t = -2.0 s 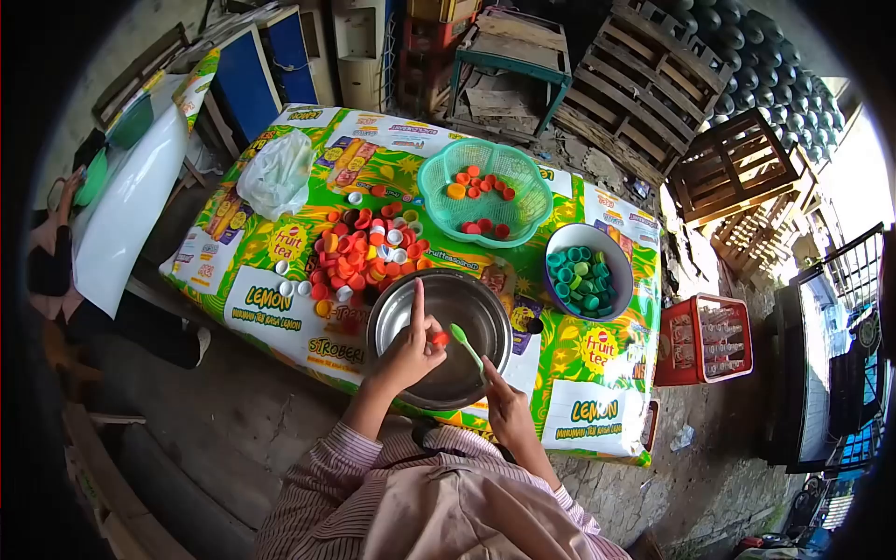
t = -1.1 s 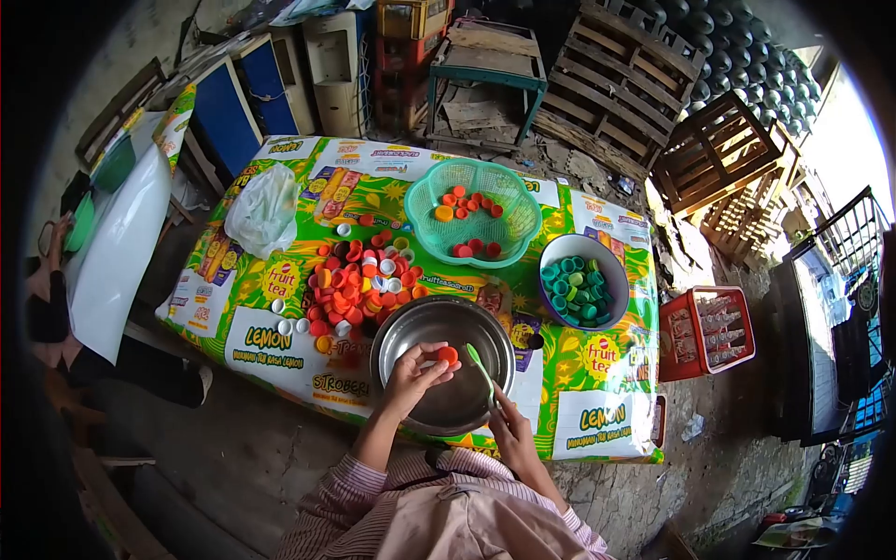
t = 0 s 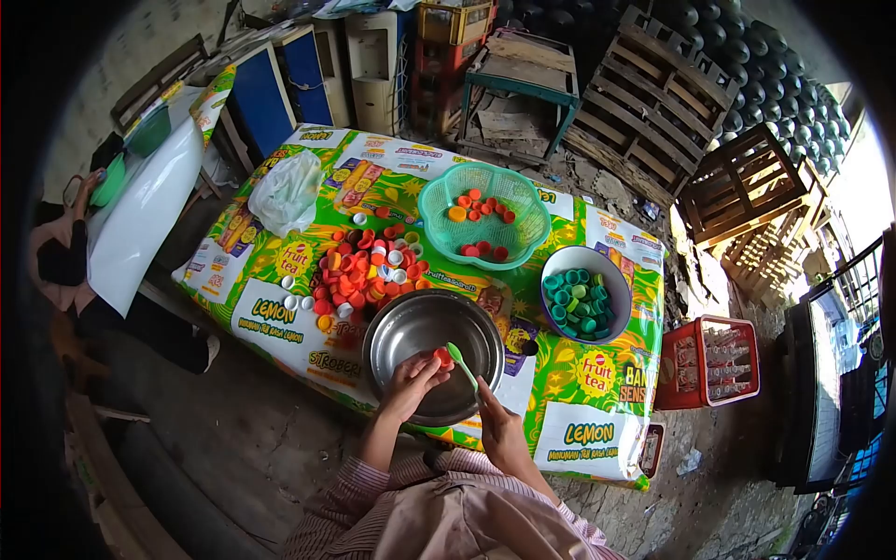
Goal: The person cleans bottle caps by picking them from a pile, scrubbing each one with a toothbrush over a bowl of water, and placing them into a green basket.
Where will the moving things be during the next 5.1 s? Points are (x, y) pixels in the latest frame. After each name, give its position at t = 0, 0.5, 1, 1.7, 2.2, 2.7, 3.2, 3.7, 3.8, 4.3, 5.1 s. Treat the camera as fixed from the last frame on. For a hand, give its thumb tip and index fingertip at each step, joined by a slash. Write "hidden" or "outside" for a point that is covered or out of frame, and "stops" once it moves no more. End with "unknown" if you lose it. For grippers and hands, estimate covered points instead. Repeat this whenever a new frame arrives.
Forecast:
green toothbrush: (470, 375) (480, 385) (481, 379) (446, 386) (430, 381) (439, 379) (490, 381) (480, 370) (508, 366) (559, 412) (577, 405)
red-orange bottle cap: (444, 357) (434, 367) (446, 321) hidden hidden hidden hidden hidden hidden hidden hidden
orange bottle cap: hidden hidden hidden hidden hidden (402, 262) (432, 351) (436, 331) (452, 341) (557, 371) (522, 375)
left hand: (435, 360)/(442, 351) (437, 375)/(437, 357) (448, 332)/(449, 315) (376, 267)/(375, 248) (416, 291)/(421, 282) (393, 265)/(400, 261) (432, 361)/(445, 326) (419, 331)/(438, 321) (436, 345)/(454, 330) (547, 376)/(561, 361) (513, 382)/(528, 365)
right hand: (480, 415)/(480, 380) (492, 415)/(492, 385) (487, 412)/(491, 384) (443, 421)/(455, 392) (422, 409)/(437, 385) (428, 406)/(446, 384) (478, 410)/(495, 387) (467, 400)/(476, 376) (477, 393)/(488, 378) (549, 414)/(571, 418) (526, 399)/(541, 393)

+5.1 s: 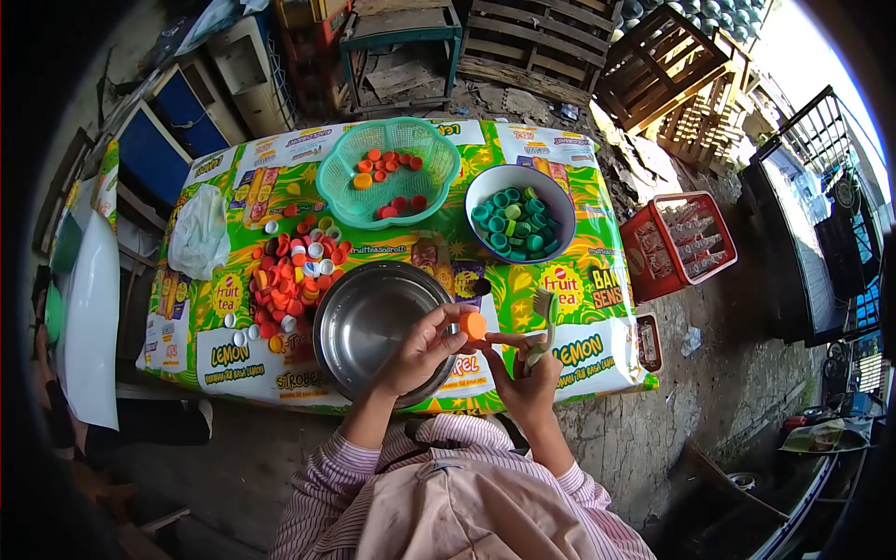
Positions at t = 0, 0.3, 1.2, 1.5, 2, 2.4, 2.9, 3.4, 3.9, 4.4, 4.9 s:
green toothbrush: (543, 336) (516, 364) (498, 322) (504, 317) (516, 323) (516, 333) (488, 333) (419, 350) (425, 332) stops
orange bottle cap: (472, 325) (472, 322) (392, 334) (390, 337) (391, 337) (394, 340) (390, 329) (390, 322) (384, 324) stops
left hand: (464, 336)/(475, 311) (464, 329)/(475, 307) (394, 345)/(393, 323) (393, 347)/(394, 328) (395, 346)/(392, 327) (399, 348)/(397, 330) (383, 337)/(390, 316) (382, 335)/(388, 310) (373, 333)/(384, 313) stops
right hand: (487, 348)/(499, 337) (492, 350)/(516, 360) (480, 350)/(483, 335) (473, 356)/(481, 346) (482, 357)/(492, 352) (487, 358)/(498, 359) (487, 369)/(493, 353) (441, 374)/(426, 342) (445, 365)/(434, 330) stops

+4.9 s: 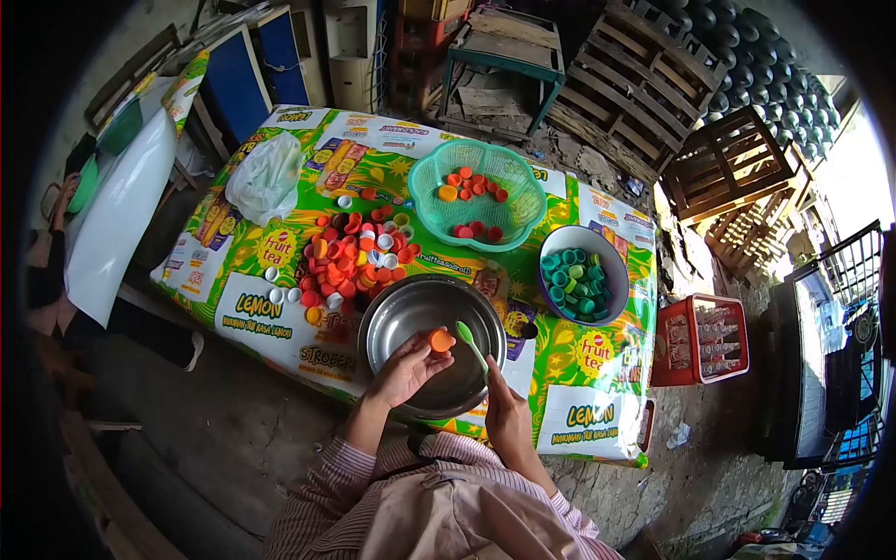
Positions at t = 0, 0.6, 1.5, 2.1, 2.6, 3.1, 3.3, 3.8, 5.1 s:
green toothbrush: (480, 358) (469, 371) (479, 365) (479, 363) (464, 372) (480, 374) (471, 383) (459, 371) (505, 385)
orange bottle cap: (441, 340) (444, 348) (443, 341) (439, 347) (428, 330) (457, 175) hidden hidden hidden
left hand: (425, 344)/(441, 328) (431, 353)/(442, 343) (436, 349)/(442, 329) (428, 348)/(437, 331) (416, 330)/(422, 321) (459, 187)/(458, 162) (453, 197)/(456, 176) (355, 273)/(360, 254) (430, 357)/(435, 328)
right hand: (488, 391)/(491, 357) (487, 400)/(480, 369) (489, 398)/(490, 363) (487, 399)/(488, 363) (474, 403)/(475, 370) (480, 408)/(491, 379) (469, 417)/(480, 389) (450, 399)/(463, 382) (483, 408)/(494, 410)

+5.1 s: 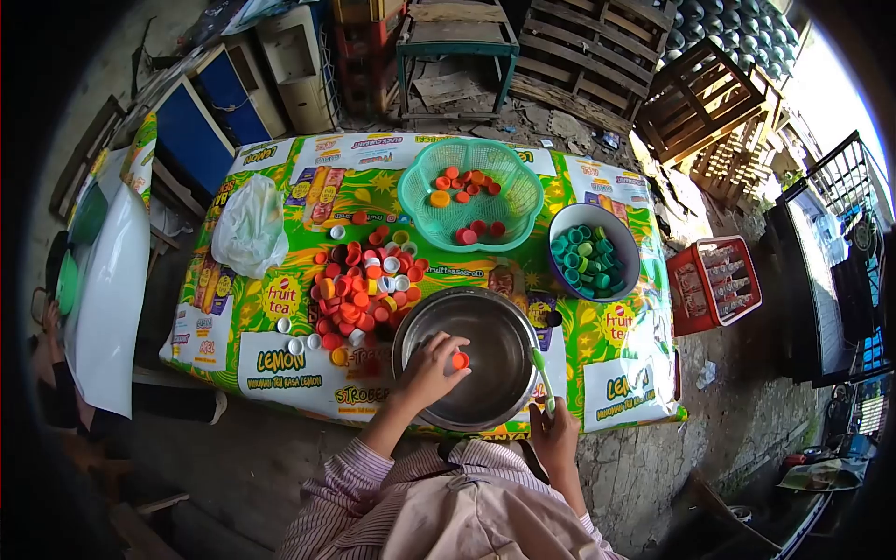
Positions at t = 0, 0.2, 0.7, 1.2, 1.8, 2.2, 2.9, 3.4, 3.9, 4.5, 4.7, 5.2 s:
green toothbrush: (546, 382) (560, 377) (560, 373) (541, 353) (513, 364) (503, 365) (496, 354) (489, 359) (486, 370) (496, 369) (491, 368) (500, 366)
red-orange bottle cap: (459, 360) (466, 357) (464, 361) (474, 364) (474, 357) (470, 351) (464, 338) (457, 338) (456, 348) (460, 353) (462, 355) (467, 352)
left hand: (468, 372)/(466, 343) (468, 366)/(472, 351) (468, 369)/(461, 334) (472, 367)/(466, 361) (465, 361)/(461, 355) (466, 358)/(460, 351) (459, 339)/(457, 329) (451, 346)/(455, 333) (449, 353)/(457, 341) stops
right hand: (531, 409)/(542, 408) (549, 403)/(557, 400) (560, 397)/(566, 390) (560, 384)/(554, 352) (535, 396)/(523, 366) (532, 388)/(522, 355) (509, 389)/(500, 360) (508, 396)/(502, 359) (502, 406)/(500, 371) (508, 409)/(506, 371) (507, 410)/(503, 370) (515, 400)/(512, 368)

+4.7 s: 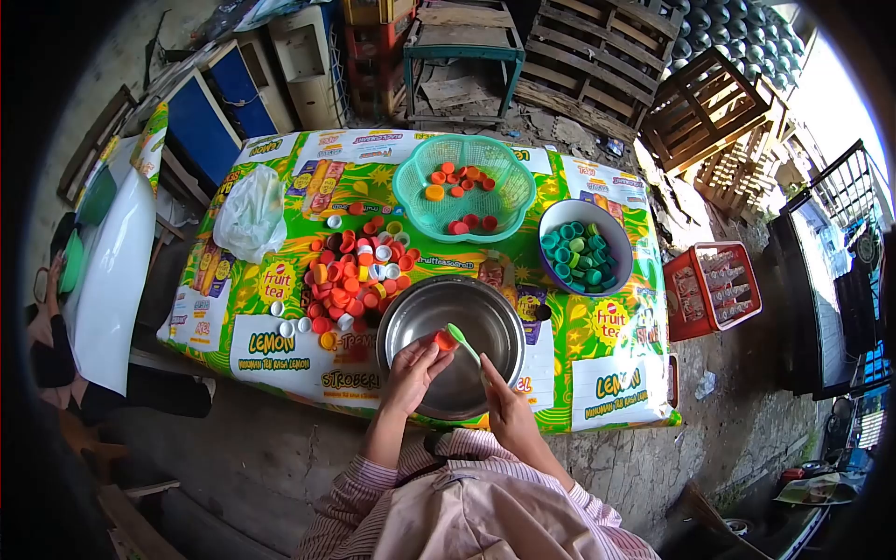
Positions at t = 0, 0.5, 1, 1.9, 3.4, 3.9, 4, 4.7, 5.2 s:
green toothbrush: (473, 354) (481, 352) (483, 348) (483, 351) (498, 355) (492, 358) (492, 356) (501, 357) (511, 362)
red-orange bottle cap: (445, 340) (450, 337) (448, 334) (426, 350) hidden hidden hidden hidden hidden
left hand: (431, 344)/(443, 332) (437, 341)/(449, 330) (438, 336)/(447, 326) (436, 355)/(436, 337) (349, 324)/(346, 311) (359, 367)/(352, 354) (356, 358)/(351, 350) (344, 350)/(328, 327) (367, 310)/(361, 291)
right hand: (488, 398)/(485, 356) (496, 388)/(493, 354) (494, 387)/(491, 352) (500, 387)/(495, 351) (506, 392)/(511, 361) (502, 389)/(504, 363) (501, 389)/(504, 361) (508, 389)/(512, 363) (515, 396)/(522, 370)

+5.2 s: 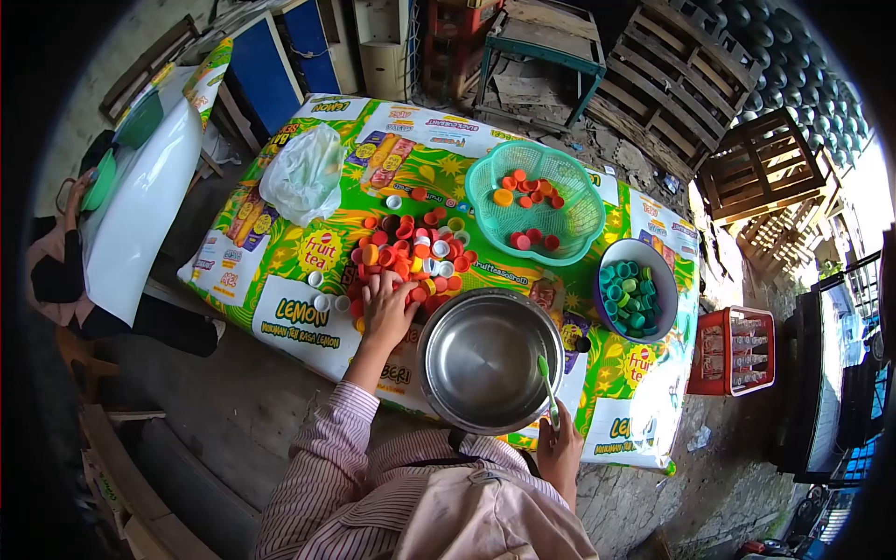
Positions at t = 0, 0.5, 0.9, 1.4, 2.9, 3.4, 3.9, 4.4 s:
green toothbrush: (549, 391) (546, 385) (553, 384) (551, 386) (552, 392) (544, 389) (532, 380) (526, 382)
left hand: (413, 303)/(411, 284) (423, 296)/(407, 291) (416, 286)/(404, 287) (417, 285)/(404, 288) (492, 380)/(488, 373) (495, 364)/(492, 366) (486, 354)/(499, 355) (486, 354)/(498, 354)
right hand: (544, 424)/(557, 401) (546, 421)/(558, 397) (551, 420)/(563, 396) (551, 422)/(561, 398) (553, 427)/(566, 403) (548, 423)/(560, 397) (538, 414)/(542, 383) (530, 416)/(536, 386)

